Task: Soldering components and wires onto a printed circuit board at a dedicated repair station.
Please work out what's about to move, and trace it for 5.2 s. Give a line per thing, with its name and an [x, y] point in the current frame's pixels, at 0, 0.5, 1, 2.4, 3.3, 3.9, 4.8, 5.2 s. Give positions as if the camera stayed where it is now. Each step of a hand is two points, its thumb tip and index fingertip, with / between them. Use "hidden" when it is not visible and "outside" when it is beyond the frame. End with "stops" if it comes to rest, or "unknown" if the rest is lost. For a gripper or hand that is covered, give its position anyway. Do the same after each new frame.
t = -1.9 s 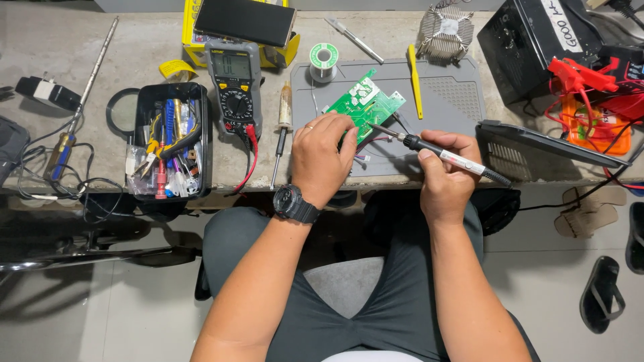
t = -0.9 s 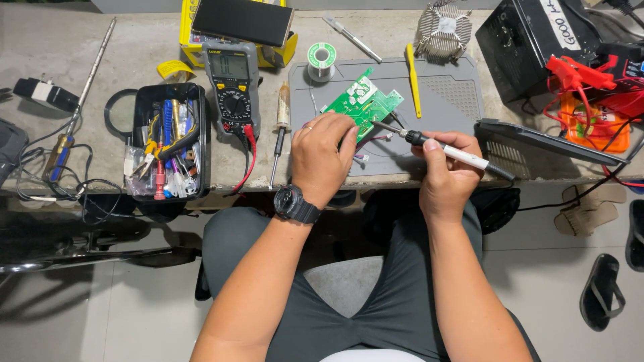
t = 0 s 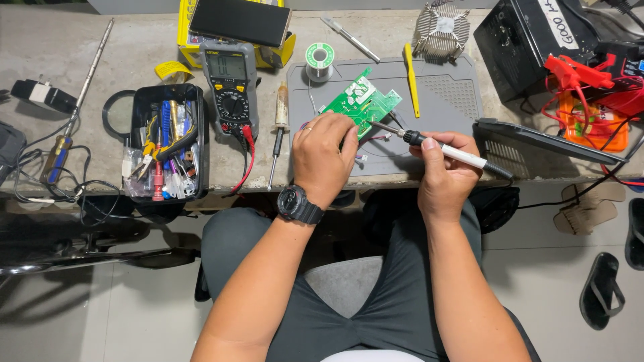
left hand: [355, 128]/[354, 128] [356, 128]/[354, 127] [349, 124]/[347, 124] [349, 124]/[347, 126] [302, 119]/[318, 108] [343, 149]/[338, 93] stops
right hand: [428, 137]/[436, 140] [427, 137]/[435, 140] [427, 137]/[435, 139] [441, 135]/[447, 136] [443, 134]/[447, 137] [447, 137]/[454, 138] [433, 139]/[443, 139] [432, 139]/[442, 138]

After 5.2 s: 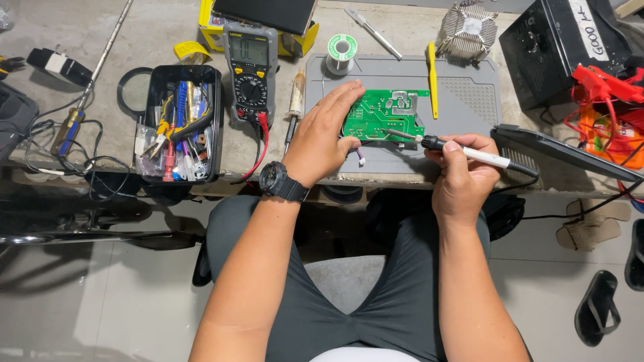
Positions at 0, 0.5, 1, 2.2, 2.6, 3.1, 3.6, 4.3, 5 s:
left hand: [358, 146]/[365, 88] [358, 145]/[365, 88] [357, 145]/[366, 89] [358, 144]/[366, 89] [358, 144]/[366, 89] [358, 144]/[366, 88] [362, 117]/[357, 74] [371, 113]/[369, 115] [374, 117]/[373, 119]
right hand: [451, 140]/[460, 141] [450, 140]/[459, 140] [450, 139]/[462, 136] [451, 137]/[463, 133] [451, 137]/[463, 133] [451, 137]/[462, 133] [461, 132]/[468, 132] [458, 130]/[464, 130] [457, 127]/[462, 129]

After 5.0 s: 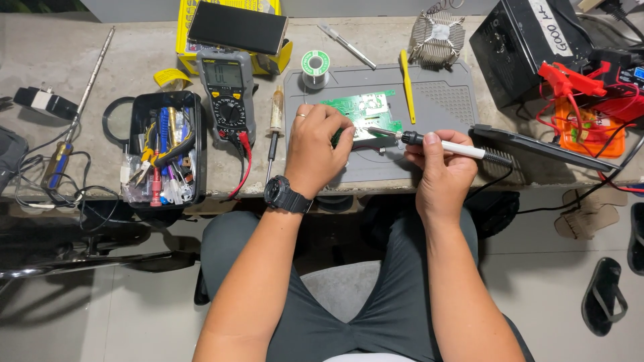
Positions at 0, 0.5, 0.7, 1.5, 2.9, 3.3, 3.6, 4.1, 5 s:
left hand: [350, 128]/[350, 130] [350, 129]/[349, 131] [350, 130]/[349, 131] [350, 130]/[349, 131] [315, 118]/[329, 108] [327, 119]/[328, 118] [319, 118]/[329, 110] [327, 126]/[330, 127] [337, 124]/[340, 125]

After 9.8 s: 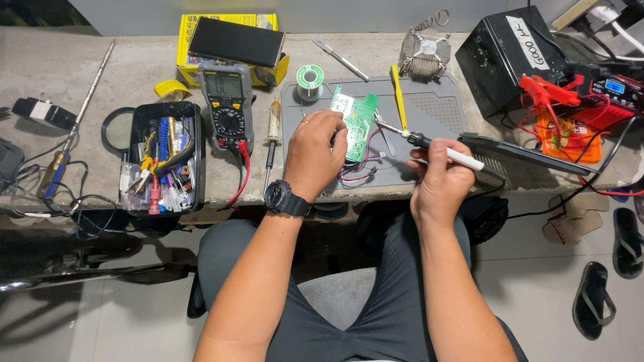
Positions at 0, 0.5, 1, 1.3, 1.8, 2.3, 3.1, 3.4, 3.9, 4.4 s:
white and black soldering iron: [445, 151] [440, 153] [435, 152] stops
left hand: [344, 130]/[345, 131] [342, 131]/[343, 133] [346, 129]/[346, 130] [347, 129]/[347, 131] [346, 129]/[346, 131] [346, 130]/[346, 131] [346, 128]/[347, 128] [336, 115]/[338, 113] [318, 115]/[327, 104] [323, 113]/[326, 112]
right hand: [440, 139]/[439, 142] [434, 141]/[434, 145] [426, 140]/[428, 144] stops

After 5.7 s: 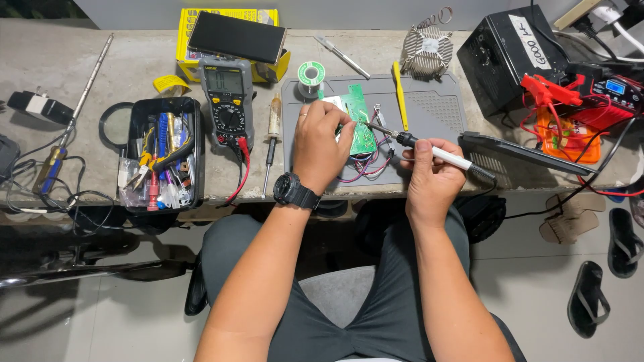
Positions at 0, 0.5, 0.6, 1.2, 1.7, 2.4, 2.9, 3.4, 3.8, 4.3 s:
left hand: [351, 123]/[347, 127] [351, 124]/[346, 127] [351, 124]/[347, 127] [351, 124]/[347, 128] [352, 125]/[347, 127] [351, 117]/[346, 119] [323, 108]/[339, 102] [317, 121]/[334, 106] stops

